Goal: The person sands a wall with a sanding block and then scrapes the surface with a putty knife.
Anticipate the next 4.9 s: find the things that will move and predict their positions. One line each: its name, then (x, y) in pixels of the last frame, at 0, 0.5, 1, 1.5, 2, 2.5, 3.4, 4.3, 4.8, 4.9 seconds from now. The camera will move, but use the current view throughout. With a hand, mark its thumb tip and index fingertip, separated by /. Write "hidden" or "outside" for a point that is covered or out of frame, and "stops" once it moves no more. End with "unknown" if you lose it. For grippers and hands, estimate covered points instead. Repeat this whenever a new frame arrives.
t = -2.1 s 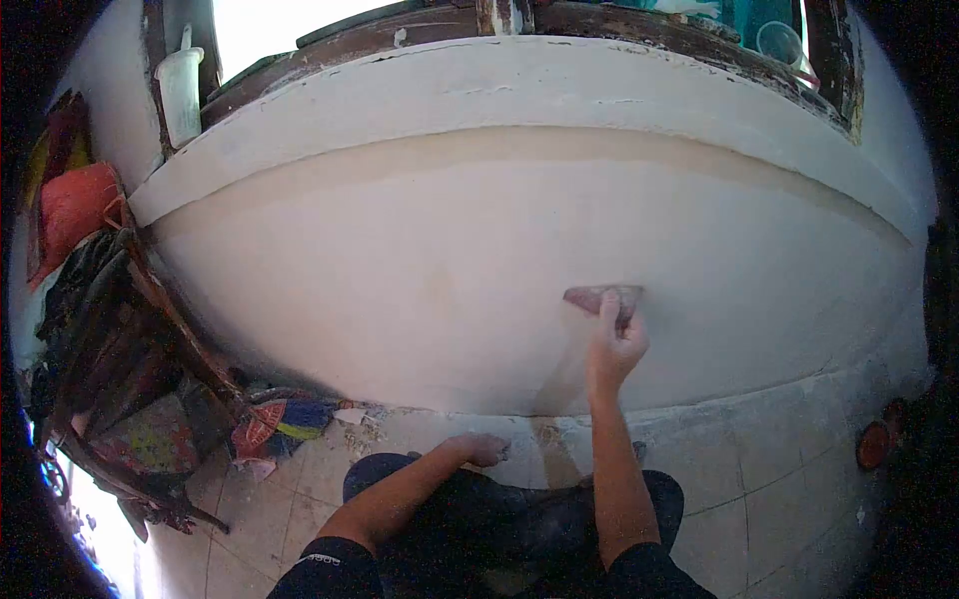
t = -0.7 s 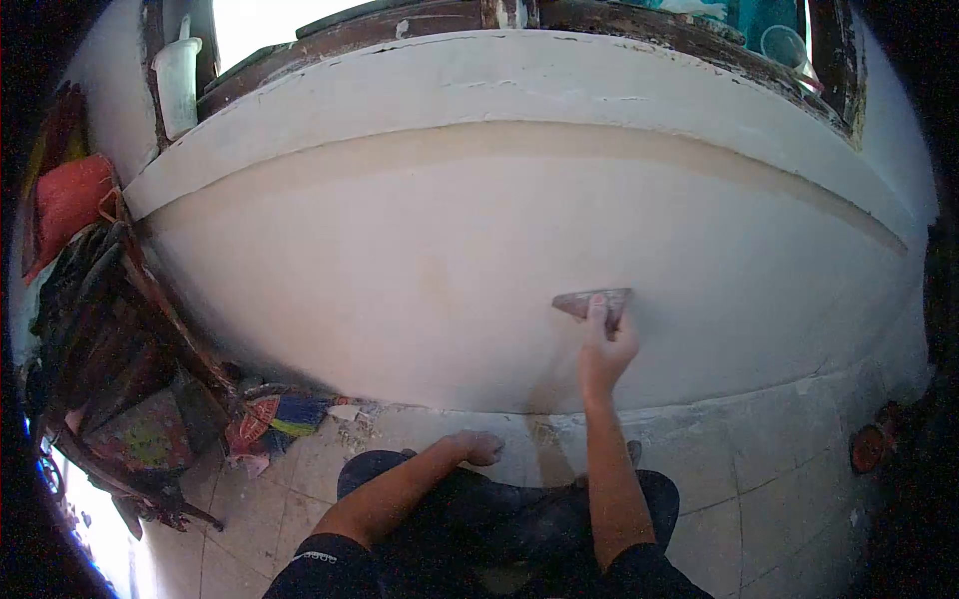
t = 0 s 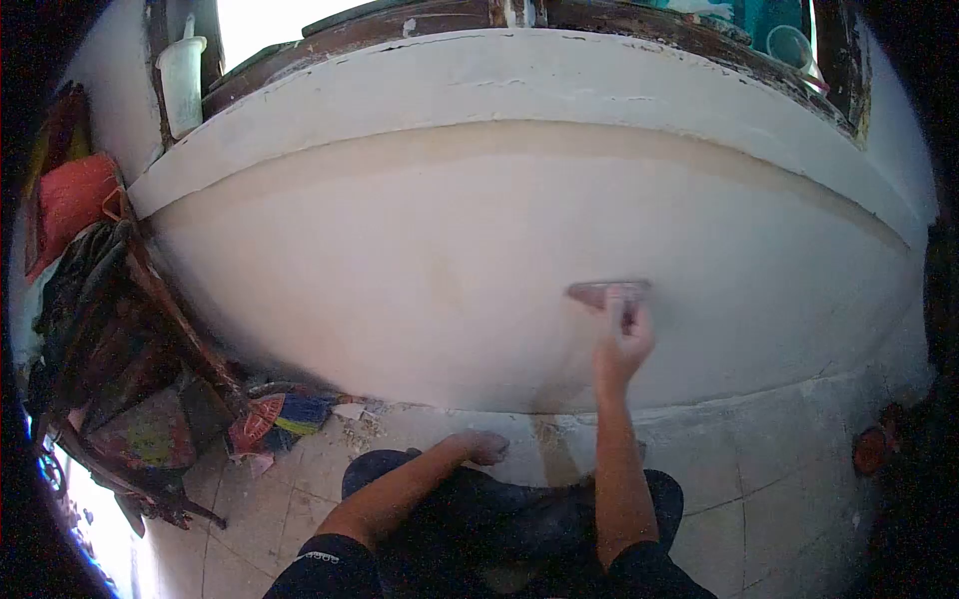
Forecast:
folded reddish-brown sandpaper: (608, 294) (625, 293) (611, 296) (596, 299) (593, 303) (584, 304) (566, 309) (581, 303) (606, 298) (612, 297)
right hand: (618, 288)/(611, 298) (635, 286)/(624, 294) (613, 293)/(605, 299) (601, 296)/(594, 304) (604, 296)/(598, 305) (599, 297)/(595, 304) (570, 306)/(568, 312) (589, 296)/(584, 306) (614, 293)/(605, 299) (622, 290)/(611, 296)

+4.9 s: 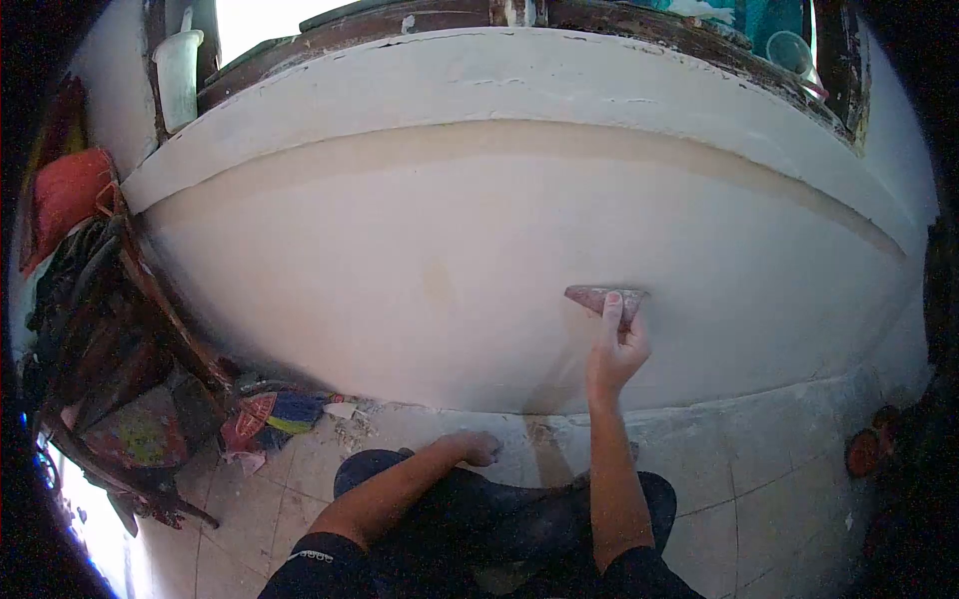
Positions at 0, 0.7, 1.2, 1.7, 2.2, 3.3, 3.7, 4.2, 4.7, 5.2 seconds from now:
folded reddish-brown sandpaper: (607, 299) (573, 305) (588, 301) (602, 297) (612, 295) (564, 302) (566, 301) (570, 299) (594, 297) (604, 296)
right hand: (617, 292)/(606, 298) (579, 303)/(575, 308) (597, 298)/(588, 305) (610, 296)/(600, 302) (619, 295)/(610, 296) (567, 301)/(566, 305) (570, 301)/(568, 307) (576, 300)/(571, 306) (601, 293)/(591, 306) (603, 290)/(593, 299)

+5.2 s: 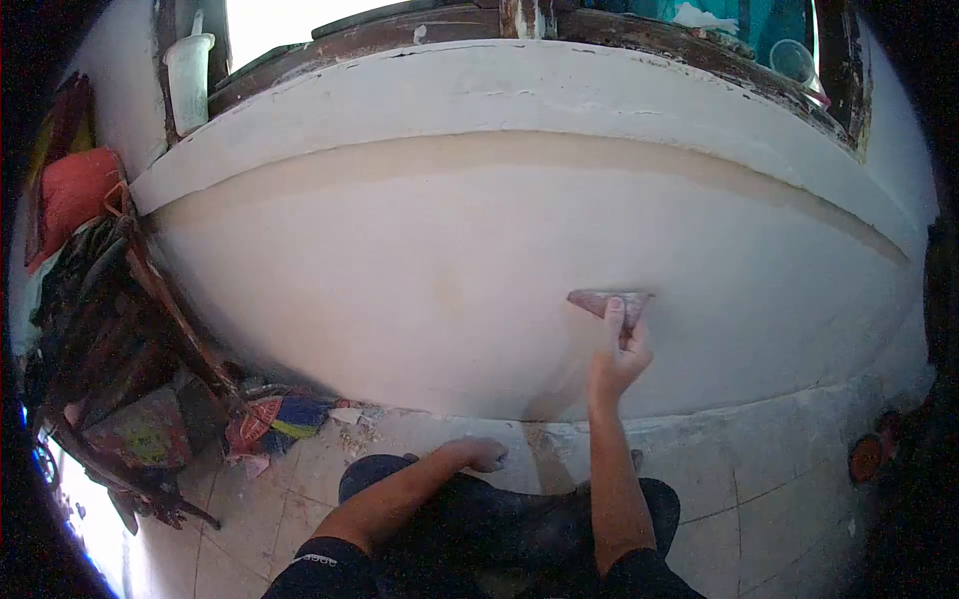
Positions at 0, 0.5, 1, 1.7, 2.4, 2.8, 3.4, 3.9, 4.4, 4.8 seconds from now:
folded reddish-brown sandpaper: (610, 304) (614, 304) (564, 318) (595, 307) (577, 311) (570, 311) (617, 304) (598, 306) (563, 317) (587, 312)
right hand: (609, 298)/(599, 307) (607, 304)/(598, 307) (574, 312)/(574, 321) (597, 304)/(592, 312) (581, 309)/(576, 317) (578, 309)/(573, 314) (617, 302)/(608, 305) (600, 308)/(596, 311) (576, 314)/(577, 318) (595, 307)/(592, 312)

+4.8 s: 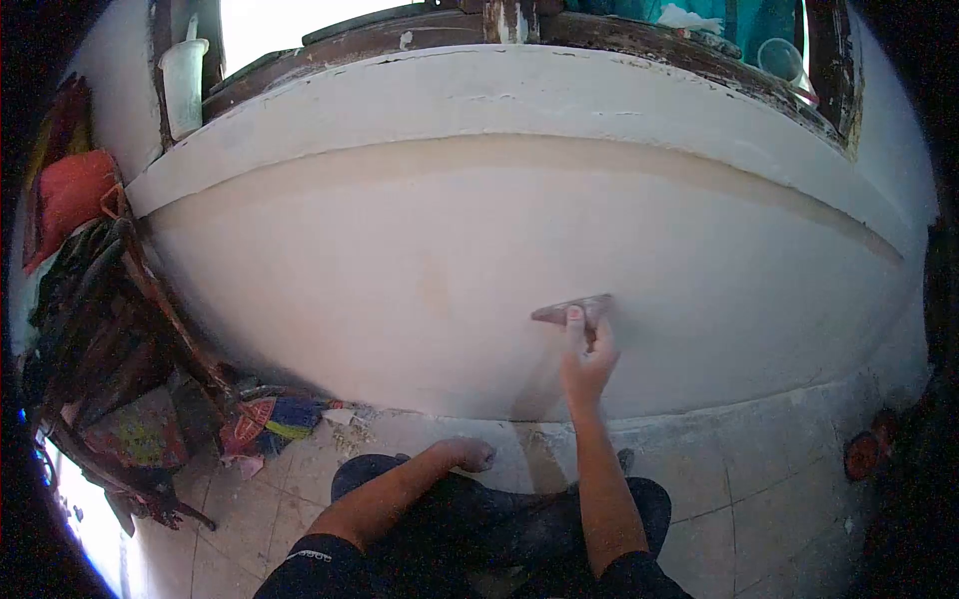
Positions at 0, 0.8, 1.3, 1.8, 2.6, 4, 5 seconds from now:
folded reddish-brown sandpaper: (572, 311) (567, 311) (550, 313) (583, 304) (584, 303) (571, 307) (618, 302)
right hand: (580, 307)/(578, 312) (580, 305)/(574, 312) (559, 310)/(556, 318) (583, 302)/(577, 311) (586, 300)/(580, 310) (592, 305)/(585, 309) (626, 300)/(617, 307)

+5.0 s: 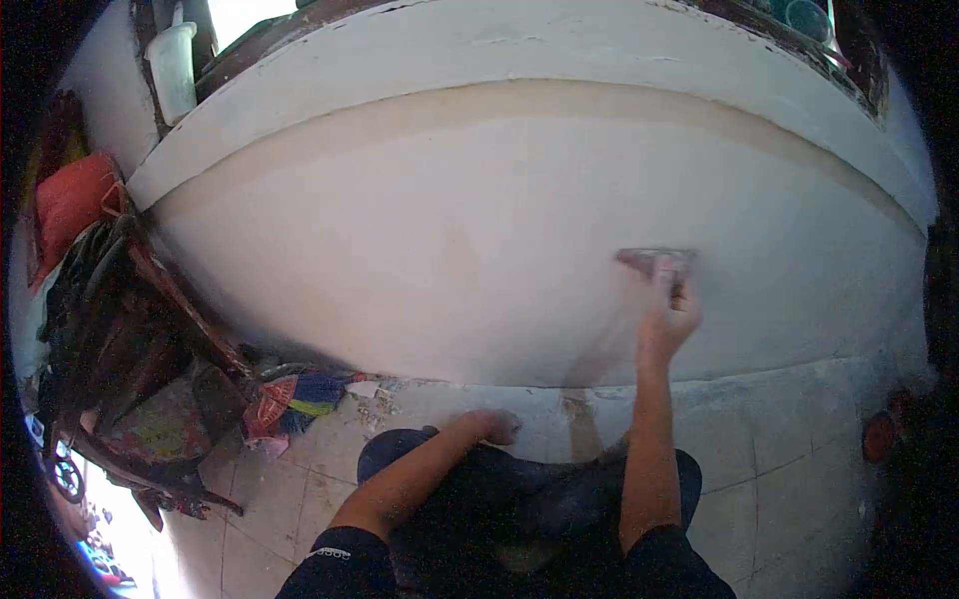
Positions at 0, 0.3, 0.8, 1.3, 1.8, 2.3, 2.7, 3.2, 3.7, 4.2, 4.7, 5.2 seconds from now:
folded reddish-brown sandpaper: (656, 262) (600, 272) (633, 263) (634, 262) (596, 274) (607, 269) (602, 268) (625, 263) (632, 265) (596, 278) (594, 275) (635, 260)
left hand: (512, 433)/(509, 428) (511, 434)/(511, 430) (494, 439)/(493, 436) (498, 434)/(501, 434) (502, 436)/(501, 433) (502, 433)/(502, 431) (498, 433)/(498, 433) (499, 432)/(498, 430) (501, 433)/(499, 431) (509, 430)/(509, 426) stops
right hand: (665, 260)/(654, 267) (607, 274)/(604, 279) (631, 260)/(623, 269) (640, 262)/(630, 265) (615, 268)/(607, 277) (613, 267)/(607, 273) (609, 267)/(603, 272) (625, 260)/(618, 263) (632, 264)/(623, 269) (610, 274)/(607, 283) (603, 274)/(603, 277) (633, 256)/(625, 261)

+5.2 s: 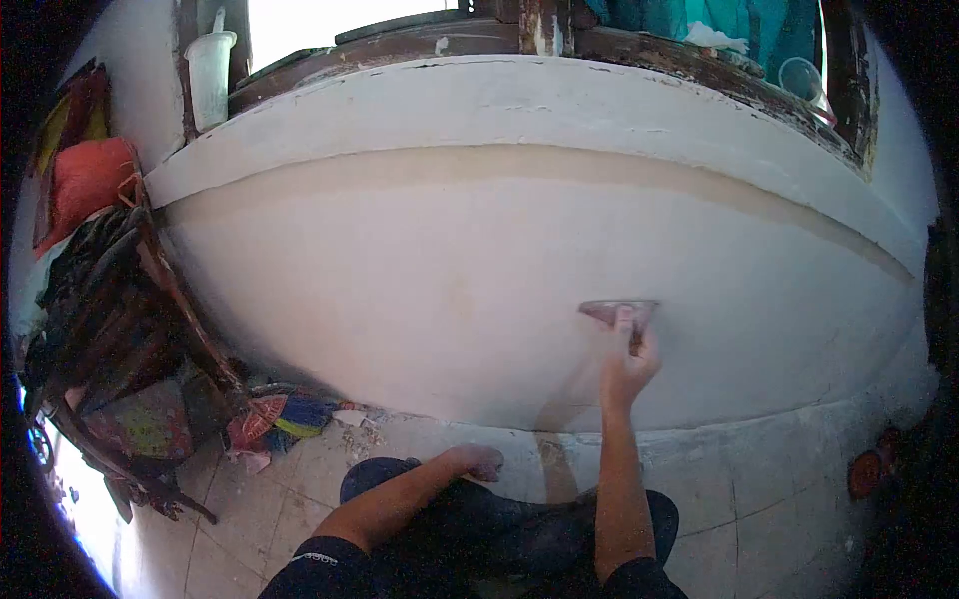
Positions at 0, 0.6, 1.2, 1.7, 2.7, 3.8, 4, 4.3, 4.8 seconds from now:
folded reddish-brown sandpaper: (619, 313) (578, 329) (604, 313) (614, 312) (578, 320) (582, 329) (618, 317) (594, 323) (619, 315)
right hand: (618, 309)/(610, 313) (589, 327)/(582, 334) (607, 312)/(600, 314) (617, 310)/(605, 317) (593, 320)/(588, 330) (600, 322)/(597, 328) (620, 313)/(613, 318) (609, 319)/(605, 322) (620, 309)/(609, 318)

